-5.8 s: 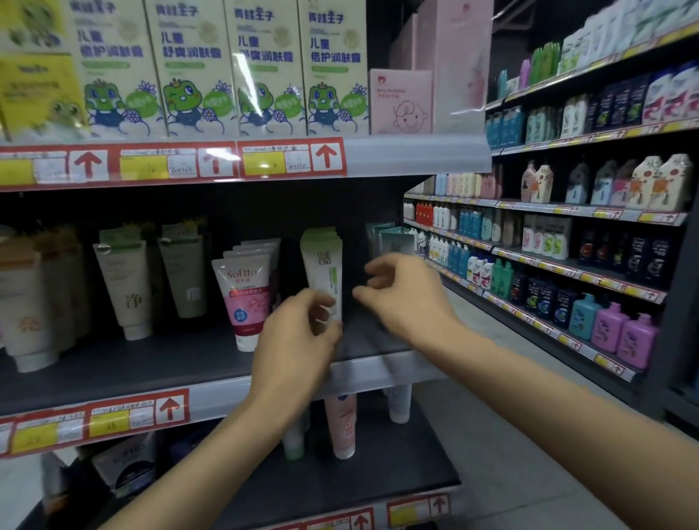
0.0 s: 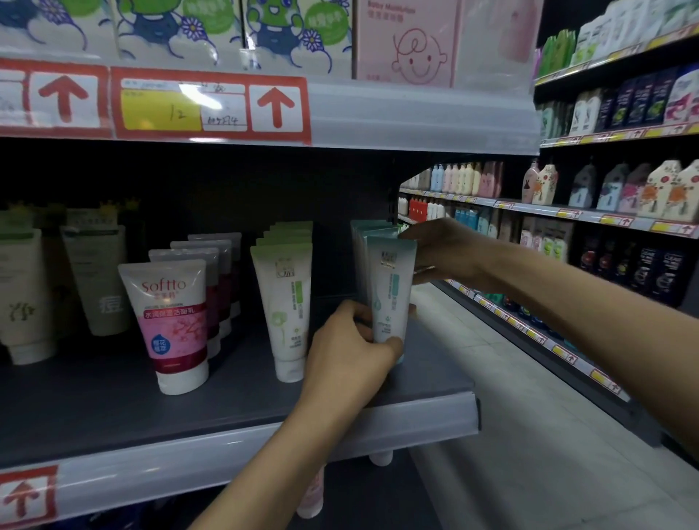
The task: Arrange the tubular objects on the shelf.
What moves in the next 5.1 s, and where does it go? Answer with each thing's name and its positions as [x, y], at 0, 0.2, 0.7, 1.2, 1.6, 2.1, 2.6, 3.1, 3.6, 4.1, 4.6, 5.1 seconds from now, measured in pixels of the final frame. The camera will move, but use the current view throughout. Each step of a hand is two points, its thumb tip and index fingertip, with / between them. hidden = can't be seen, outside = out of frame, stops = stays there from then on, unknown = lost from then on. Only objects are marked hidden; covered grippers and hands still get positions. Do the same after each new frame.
left hand: [398, 339]/[379, 320] [400, 340]/[378, 322] [416, 348]/[377, 326] [421, 349]/[378, 325] [416, 343]/[379, 328] [384, 376]/[390, 340] [362, 381]/[376, 337] [364, 355]/[360, 331] [382, 380]/[391, 340] unknown
right hand: [399, 261]/[390, 254] [399, 291]/[386, 276] [391, 328]/[387, 305] [387, 331]/[389, 304] [426, 322]/[420, 305] [405, 362]/[391, 342] [395, 365]/[382, 330] [428, 383]/[436, 326] [512, 431]/[515, 327] unknown

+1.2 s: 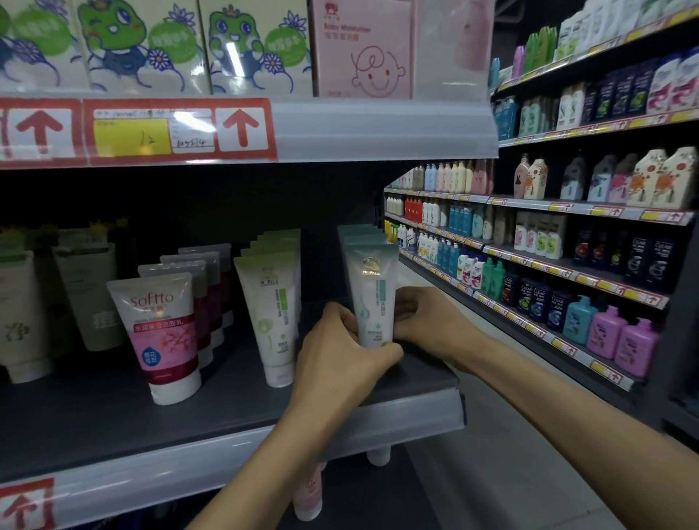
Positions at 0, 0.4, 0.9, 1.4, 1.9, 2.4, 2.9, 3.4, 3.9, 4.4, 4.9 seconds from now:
left hand: [404, 349]/[364, 327] [401, 343]/[365, 331] [370, 376]/[375, 341] [349, 383]/[363, 339] [350, 357]/[346, 333] [352, 379]/[360, 341] outside unknown
right hand: [375, 332]/[377, 306] [412, 322]/[407, 305] [391, 362]/[378, 343] [381, 365]/[370, 332] [412, 381]/[419, 325] [466, 420]/[473, 324] unknown

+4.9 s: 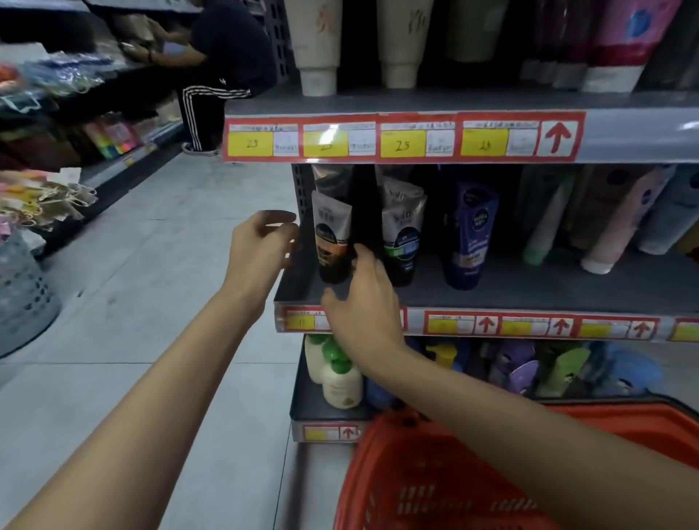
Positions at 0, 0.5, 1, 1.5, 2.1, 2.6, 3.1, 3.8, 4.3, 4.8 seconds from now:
left hand: [290, 228]/[297, 217] [299, 227]/[308, 225] [315, 238]/[318, 229] [314, 231]/[314, 235] [318, 237]/[317, 240] [312, 233]/[313, 238] [312, 234]/[317, 240] [311, 250]/[309, 235] [317, 249]/[311, 234] [312, 231]/[303, 224]
right hand: [331, 287]/[353, 241] [318, 264]/[346, 249] [325, 269]/[348, 248] [322, 268]/[351, 243] [323, 269]/[348, 252] [324, 269]/[346, 257] [324, 269]/[346, 260] [323, 268]/[348, 254] [326, 257]/[343, 248] [324, 260]/[346, 247]

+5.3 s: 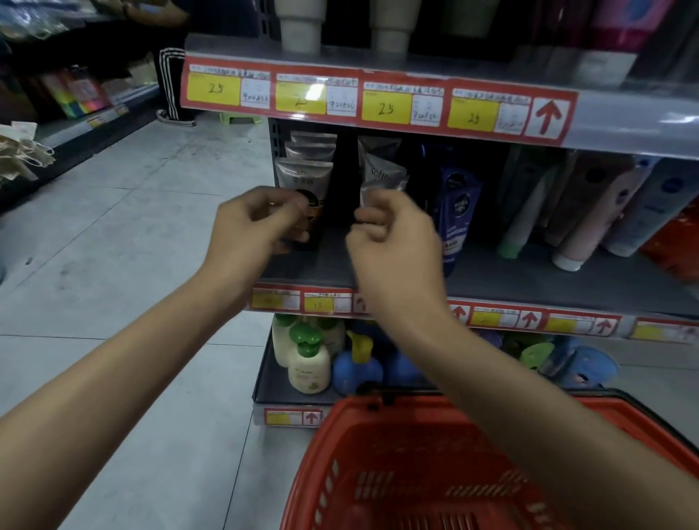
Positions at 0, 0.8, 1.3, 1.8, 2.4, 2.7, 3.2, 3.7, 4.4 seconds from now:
silver Softto tube with green-blue label: [377, 199] [380, 220] stops
left hand: [301, 201]/[303, 199] [384, 246]/[358, 224] [387, 244]/[366, 230] [384, 248]/[369, 232] [385, 245]/[367, 232] [380, 247]/[367, 232] stops
right hand: [367, 228]/[365, 190] [417, 151]/[386, 139] [394, 128]/[367, 127] [382, 137]/[362, 139] [382, 150]/[382, 146] [384, 148]/[382, 142] [384, 148]/[386, 139] [379, 152]/[392, 157] [394, 160]/[389, 154]

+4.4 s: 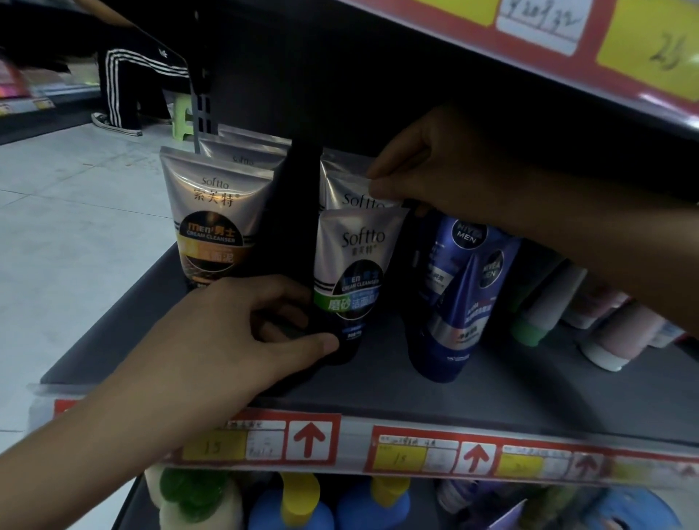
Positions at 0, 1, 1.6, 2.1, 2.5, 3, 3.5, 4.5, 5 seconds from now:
silver Softto tube with green-blue label: [353, 280] [357, 278] [362, 273] [364, 273] [363, 261] stops
left hand: [341, 336]/[328, 308] [342, 328]/[337, 308] [339, 324]/[339, 299] [340, 318]/[338, 293] unknown
right hand: [378, 186]/[370, 177] [378, 211]/[372, 210] [386, 237]/[383, 227] [391, 235]/[384, 221] unknown

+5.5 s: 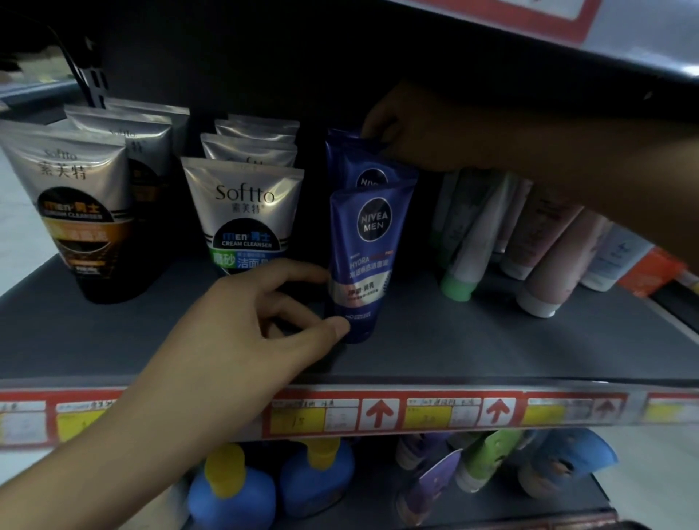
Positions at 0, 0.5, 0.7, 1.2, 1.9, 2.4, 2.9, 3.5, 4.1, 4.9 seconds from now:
pale tube with green cap: [478, 237] [478, 237] [478, 237] [478, 237] [478, 237] [478, 237] [478, 237] [478, 237] [478, 237] [487, 226]

